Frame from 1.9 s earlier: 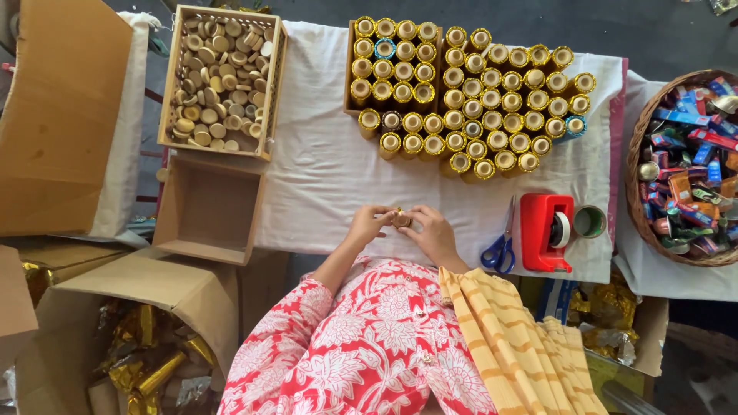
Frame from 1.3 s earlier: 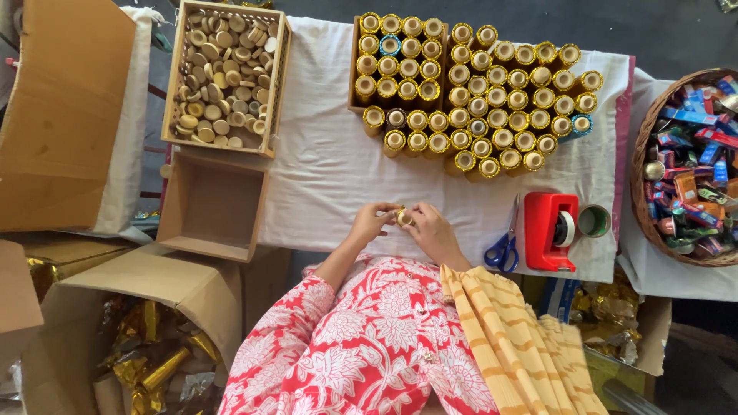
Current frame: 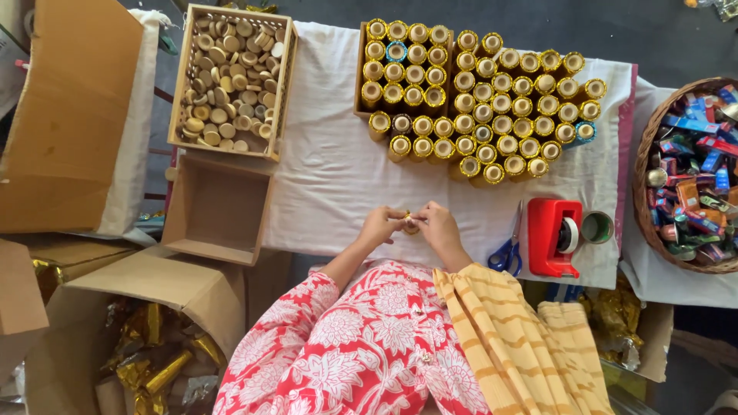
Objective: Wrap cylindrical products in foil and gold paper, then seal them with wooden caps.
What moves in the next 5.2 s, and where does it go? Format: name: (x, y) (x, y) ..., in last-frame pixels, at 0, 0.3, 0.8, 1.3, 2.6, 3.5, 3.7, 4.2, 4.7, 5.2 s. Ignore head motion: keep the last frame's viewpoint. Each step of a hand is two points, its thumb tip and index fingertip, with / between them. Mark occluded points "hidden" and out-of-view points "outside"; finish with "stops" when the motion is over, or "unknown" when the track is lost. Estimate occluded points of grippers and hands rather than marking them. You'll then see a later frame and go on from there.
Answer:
gold-wrapped tube: (411, 224) (411, 221) (411, 220) (410, 223) (376, 146) (371, 141) stops
left hand: (409, 222)/(408, 215) (407, 222)/(407, 216) (407, 227)/(407, 213) (414, 236)/(412, 205) (378, 159)/(359, 132) (346, 194)/(346, 185) (322, 218)/(321, 209) (273, 250)/(267, 238) (179, 294)/(174, 291) (139, 365)/(108, 402)
right hand: (412, 221)/(411, 215) (412, 221)/(416, 213) (416, 221)/(419, 216) (424, 218)/(422, 217) (428, 234)/(430, 227) (426, 233)/(430, 223) (424, 229)/(430, 230) (393, 237)/(403, 233) (392, 222)/(407, 234) (394, 219)/(410, 228)

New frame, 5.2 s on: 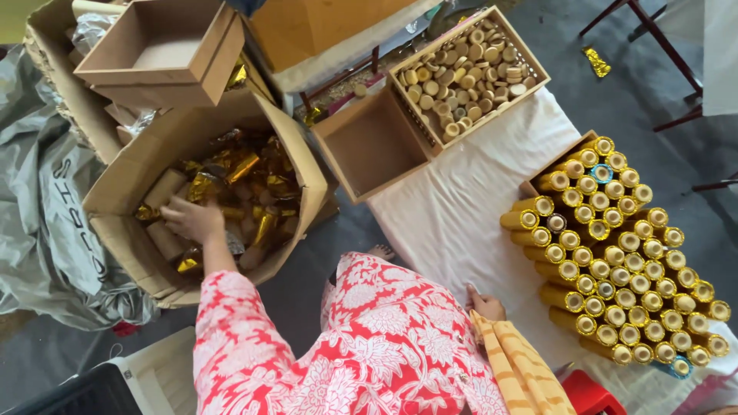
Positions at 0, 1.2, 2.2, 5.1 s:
brown cardboard tube: hidden (166, 187) (499, 297) (492, 287)
left hand: (211, 195)/(169, 197) (188, 177)/(163, 181) (493, 306)/(521, 290) unknown
right hand: (469, 286)/(469, 304) (470, 280)/(469, 300) (486, 311)/(493, 282) (479, 286)/(501, 281)

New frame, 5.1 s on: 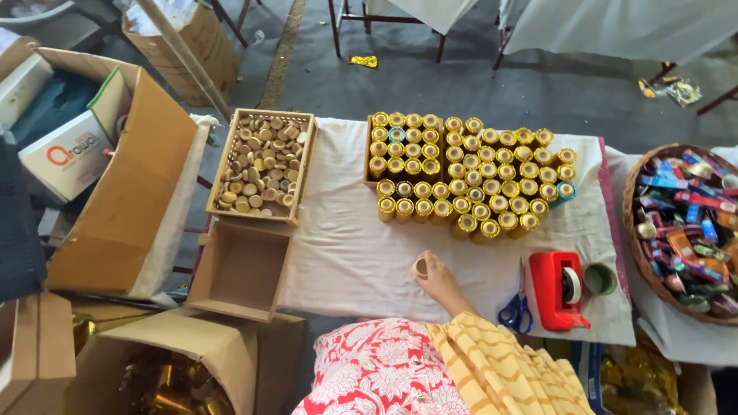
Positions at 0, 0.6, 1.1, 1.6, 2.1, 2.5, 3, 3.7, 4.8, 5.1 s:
gold and silver foil sheet: hidden (276, 267) (412, 271) (421, 272) (420, 270) (421, 274) (425, 275) (425, 281) (415, 274) (415, 283)
right hand: (413, 277)/(422, 258) (413, 281)/(424, 244) (422, 281)/(425, 259) (433, 279)/(432, 262) (435, 279)/(431, 270) (438, 277)/(434, 272) (442, 275)/(438, 272) (431, 274)/(436, 277) (431, 280)/(429, 278) (416, 286)/(435, 266)

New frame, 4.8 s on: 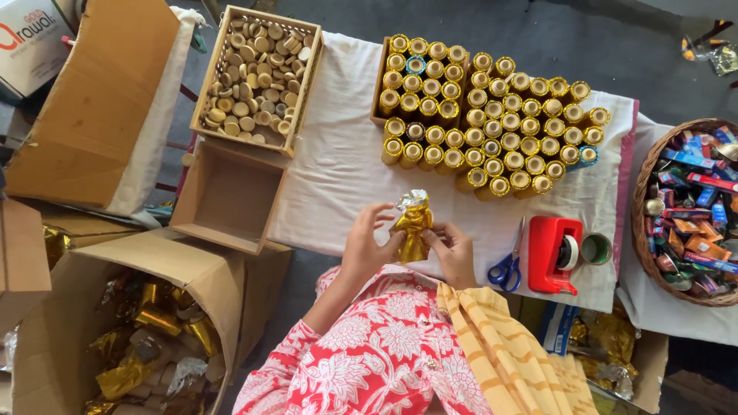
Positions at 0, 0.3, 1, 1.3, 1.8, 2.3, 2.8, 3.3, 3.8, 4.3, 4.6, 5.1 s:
gold and silver foil sheet: (413, 226) (413, 237) (412, 239) (405, 236) (406, 237) (412, 240) (406, 242) (402, 239) (409, 225) (421, 210) (419, 209) (363, 212)
left hand: (400, 233)/(391, 205) (402, 231)/(404, 220) (388, 220)/(385, 216) (377, 214)/(378, 212) (381, 216)/(380, 212) (391, 229)/(390, 207) (379, 210)/(379, 213) (369, 201)/(364, 215) (350, 195)/(346, 188) (385, 228)/(364, 209) (402, 234)/(404, 225) (369, 224)/(350, 195)
right hand: (427, 233)/(425, 230) (414, 239)/(436, 220) (434, 237)/(440, 231) (446, 226)/(440, 224) (420, 233)/(444, 208) (436, 227)/(444, 213) (448, 220)/(451, 217) (449, 222)/(446, 215) (457, 221)/(457, 217) (468, 216)/(471, 212) (465, 219)/(466, 221) (452, 212)/(448, 214)

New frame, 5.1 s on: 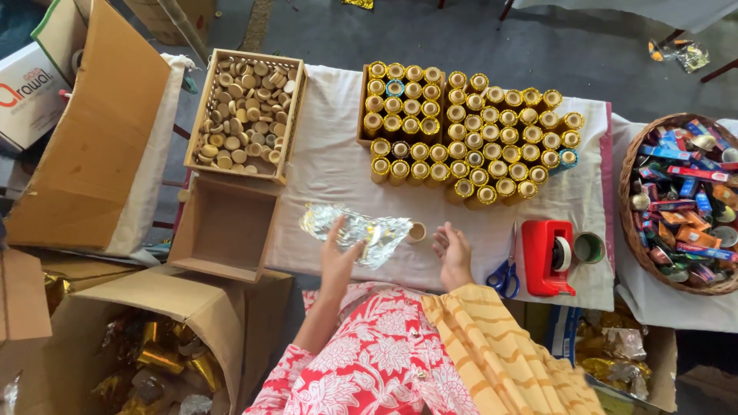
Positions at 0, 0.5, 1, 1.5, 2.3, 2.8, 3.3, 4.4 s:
brown cardboard tube: (415, 233) (414, 230) (484, 249) (475, 236) (442, 235) (415, 245) (406, 248) (405, 245)
gold and silver foil sheet: (357, 232) (362, 226) (425, 226) (416, 226) stops
left hand: (365, 243)/(345, 216) (377, 248)/(366, 214) (410, 248)/(416, 213) (406, 243)/(409, 218) (391, 263)/(394, 229) (391, 267)/(386, 224) (387, 266)/(391, 235) (386, 255)/(394, 239)
right hand: (446, 225)/(444, 228) (410, 238)/(416, 218) (494, 251)/(482, 252) (476, 245)/(482, 241) (445, 247)/(455, 234) (422, 258)/(430, 236) (417, 259)/(420, 237) (416, 257)/(419, 236)

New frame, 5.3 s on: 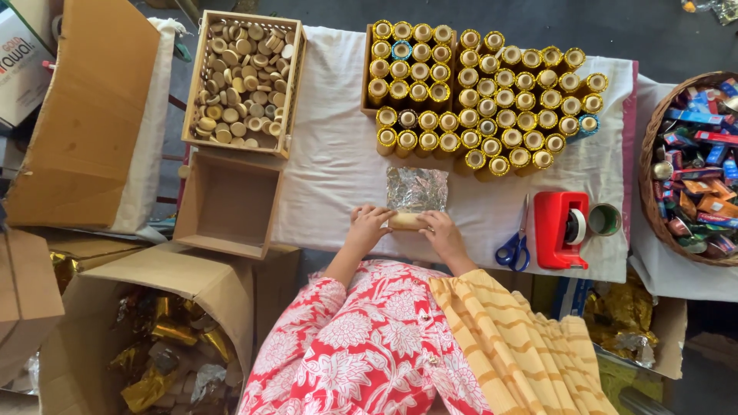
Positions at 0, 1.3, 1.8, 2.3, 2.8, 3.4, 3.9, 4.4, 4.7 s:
left hand: (391, 231)/(395, 212) (389, 229)/(393, 211) (387, 223)/(395, 209) (388, 221)/(394, 204) (388, 222)/(395, 204) (386, 217)/(395, 204) (391, 227)/(395, 206) (389, 226)/(388, 199) (394, 221)/(396, 204)
right hand: (420, 232)/(418, 217) (418, 218)/(421, 205) (445, 216)/(446, 211) (415, 232)/(413, 213) (416, 224)/(411, 211) (414, 230)/(412, 212) (417, 225)/(412, 210) (416, 221)/(412, 202) (417, 216)/(415, 197)

